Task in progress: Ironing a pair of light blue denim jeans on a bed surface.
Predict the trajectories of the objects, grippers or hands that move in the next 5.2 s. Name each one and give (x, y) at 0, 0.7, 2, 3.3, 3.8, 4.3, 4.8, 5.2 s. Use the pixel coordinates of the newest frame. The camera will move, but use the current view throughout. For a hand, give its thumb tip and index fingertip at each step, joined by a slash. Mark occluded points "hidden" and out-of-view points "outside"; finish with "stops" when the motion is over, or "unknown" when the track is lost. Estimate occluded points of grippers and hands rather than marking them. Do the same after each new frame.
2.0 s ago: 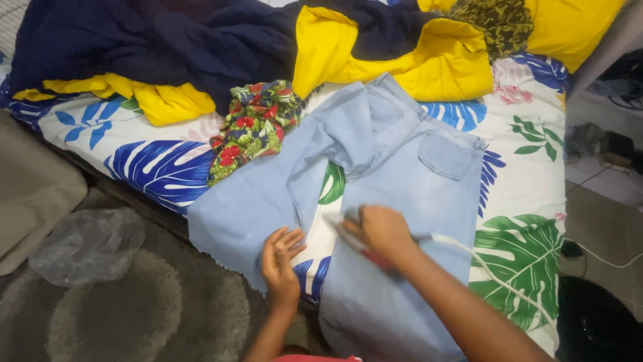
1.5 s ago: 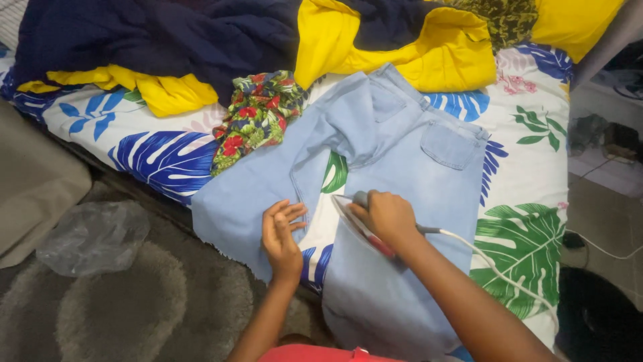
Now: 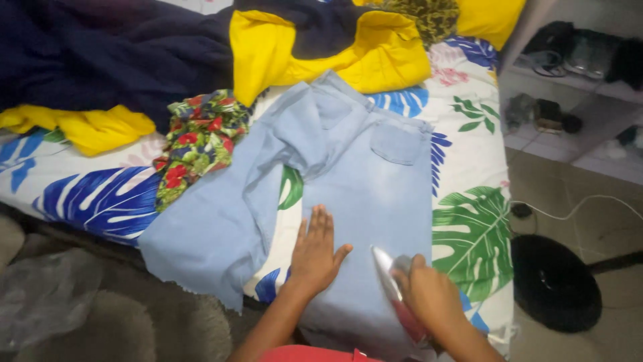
grey corded clothes iron: (400, 292) (508, 200) (492, 135) stops
light blue denim jeans: (332, 191) (332, 191) (323, 197) (349, 171) (336, 189) (340, 194) (359, 195) (351, 191)
left hand: (351, 245)/(326, 212) (303, 215)/(304, 210) (292, 211)/(289, 209) (333, 79)/(323, 84) (322, 197)/(308, 187) (323, 281)/(330, 276) (357, 195)/(356, 177) (360, 151)/(349, 128)
right hand: (393, 272)/(417, 273) (508, 169)/(525, 185) (465, 222)/(459, 224) (421, 92)/(427, 100) (412, 222)/(414, 227) (427, 309)/(412, 288) (437, 310)/(419, 304) (437, 310)/(424, 305)

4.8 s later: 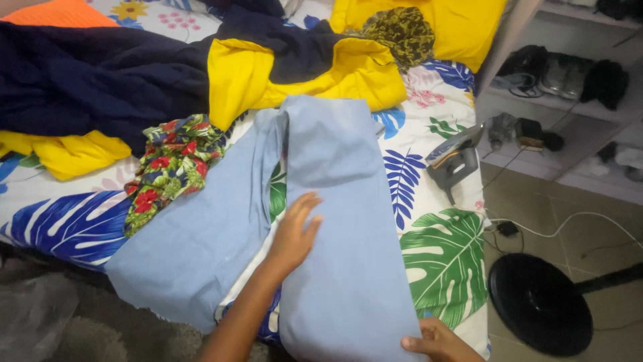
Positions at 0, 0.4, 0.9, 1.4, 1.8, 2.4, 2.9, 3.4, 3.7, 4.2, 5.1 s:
grey corded clothes iron: (454, 159) (454, 159) (454, 159) (451, 157) (415, 182) (379, 184) (384, 243) (361, 181) (318, 214) (289, 179) (302, 227)
light blue denim jeans: (321, 221) (320, 215) (311, 215) (293, 201) stops
left hand: (320, 221)/(320, 203) (331, 176)/(321, 153) (304, 187)/(291, 168) (271, 223)/(280, 213) (284, 219)/(279, 215) (284, 221)/(278, 215) (285, 220)/(279, 214) (283, 222)/(278, 216) (279, 225)/(265, 205) (272, 221)/(259, 207) (251, 232)/(258, 226)
right hand: (403, 339)/(389, 332) (406, 338)/(396, 332) (404, 330)/(398, 331) (445, 175)/(467, 170) (422, 173)/(434, 173) (383, 163)/(391, 162) (389, 217)/(405, 224) (353, 166)/(369, 166) (311, 201)/(329, 195) (279, 172)/(293, 168) (294, 212)/(309, 207)

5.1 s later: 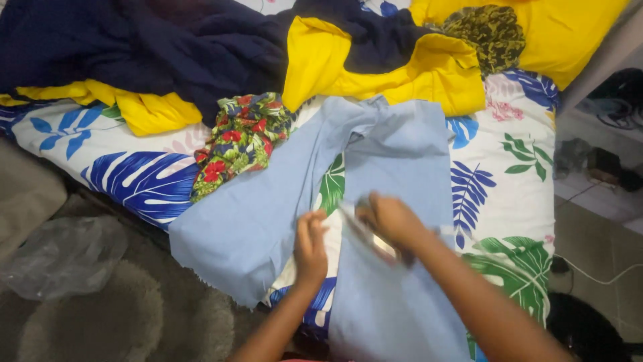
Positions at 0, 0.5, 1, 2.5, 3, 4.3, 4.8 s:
grey corded clothes iron: (374, 233) (376, 282) (380, 326) (384, 217) (455, 258) (609, 252) (556, 221)
light blue denim jeans: (356, 191) (356, 209) (353, 210) (372, 213) stops
left hand: (315, 225)/(320, 219) (342, 305)/(334, 304) (338, 310)/(329, 318) (380, 221)/(361, 186) (381, 225)/(360, 194) (367, 218)/(355, 195) (360, 217)/(355, 197)
right hand: (359, 212)/(374, 209) (361, 247)/(376, 241) (365, 289)/(385, 283) (379, 194)/(393, 195) (448, 232)/(462, 238) (575, 237)/(573, 255) (530, 212)/(521, 219)

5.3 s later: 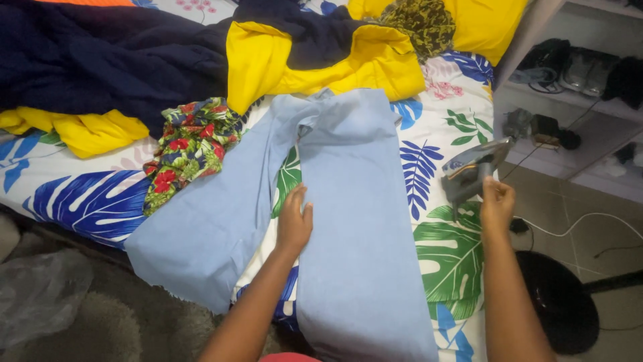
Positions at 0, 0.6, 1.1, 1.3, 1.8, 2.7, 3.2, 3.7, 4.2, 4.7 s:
grey corded clothes iron: (474, 173) (467, 151) (467, 151) (467, 151) (467, 151) (467, 151) (467, 151) (467, 151) (467, 151) (465, 156)
light blue denim jeans: (320, 199) (323, 197) (338, 179) (342, 178) (331, 188) (329, 177) (330, 182) (326, 185) (323, 197) (326, 200)
left hand: (309, 204)/(304, 187) (311, 182)/(301, 193) (325, 96)/(324, 108) (334, 85)/(323, 81) (308, 208)/(301, 199) (362, 198)/(365, 201) (350, 143)/(359, 124) (307, 195)/(291, 177) (312, 261)/(312, 262) (312, 244)/(311, 255)
right hand: (488, 179)/(492, 183) (400, 190)/(406, 206) (417, 107)/(409, 114) (405, 85)/(406, 86) (415, 228)/(426, 225) (413, 279)/(411, 285) (412, 282)/(420, 293) (415, 278)/(418, 293) (449, 238)/(446, 239) (458, 164)/(475, 167)

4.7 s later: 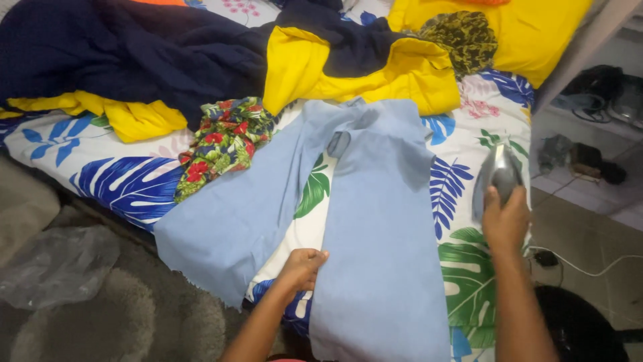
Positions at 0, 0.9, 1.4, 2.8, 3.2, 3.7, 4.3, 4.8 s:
grey corded clothes iron: (498, 183) (344, 188) (345, 208) (325, 259) (328, 192) (326, 250) (324, 223) (328, 218)
light blue denim jeans: (347, 211) (339, 207) (341, 184) (342, 192) (335, 208) (340, 188) (337, 177) (338, 174)
left hand: (328, 253)/(325, 265) (329, 245)/(323, 258) (326, 248)/(320, 258) (321, 276)/(314, 284) (320, 277)/(315, 281) (322, 270)/(314, 283) (316, 255)/(311, 277) (320, 280)/(316, 282)
right hand: (487, 189)/(505, 194) (341, 179)/(359, 174) (343, 203)/(360, 196) (339, 249)/(359, 241) (335, 180)/(353, 175) (340, 240)/(361, 233) (330, 204)/(350, 205) (337, 199)/(355, 198)

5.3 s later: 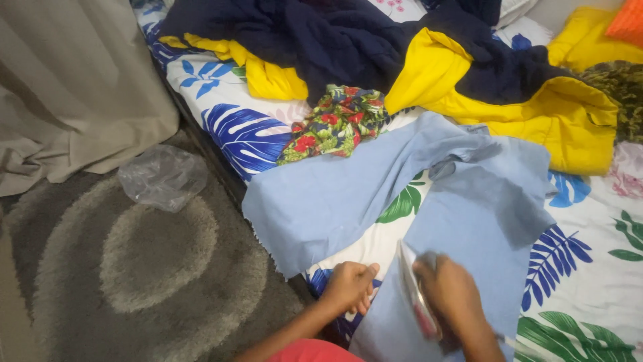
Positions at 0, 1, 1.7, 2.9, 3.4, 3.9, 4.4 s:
grey corded clothes iron: (424, 292) (488, 299) (460, 279) outside (519, 303) outside (492, 276)
light blue denim jeans: (432, 216) (435, 228) (435, 228) (435, 228) (435, 228) (426, 237) (424, 241)
left hand: (380, 271)/(370, 295) (432, 239)/(430, 213) (432, 233)/(432, 209) (431, 233)/(430, 210) (427, 241)/(419, 210) (398, 271)/(384, 275) (399, 270)/(387, 274)
right hand: (419, 263)/(435, 270) (499, 273)/(509, 279) (475, 258)/(487, 265) outside (525, 277)/(545, 290) outside (480, 250)/(492, 258)

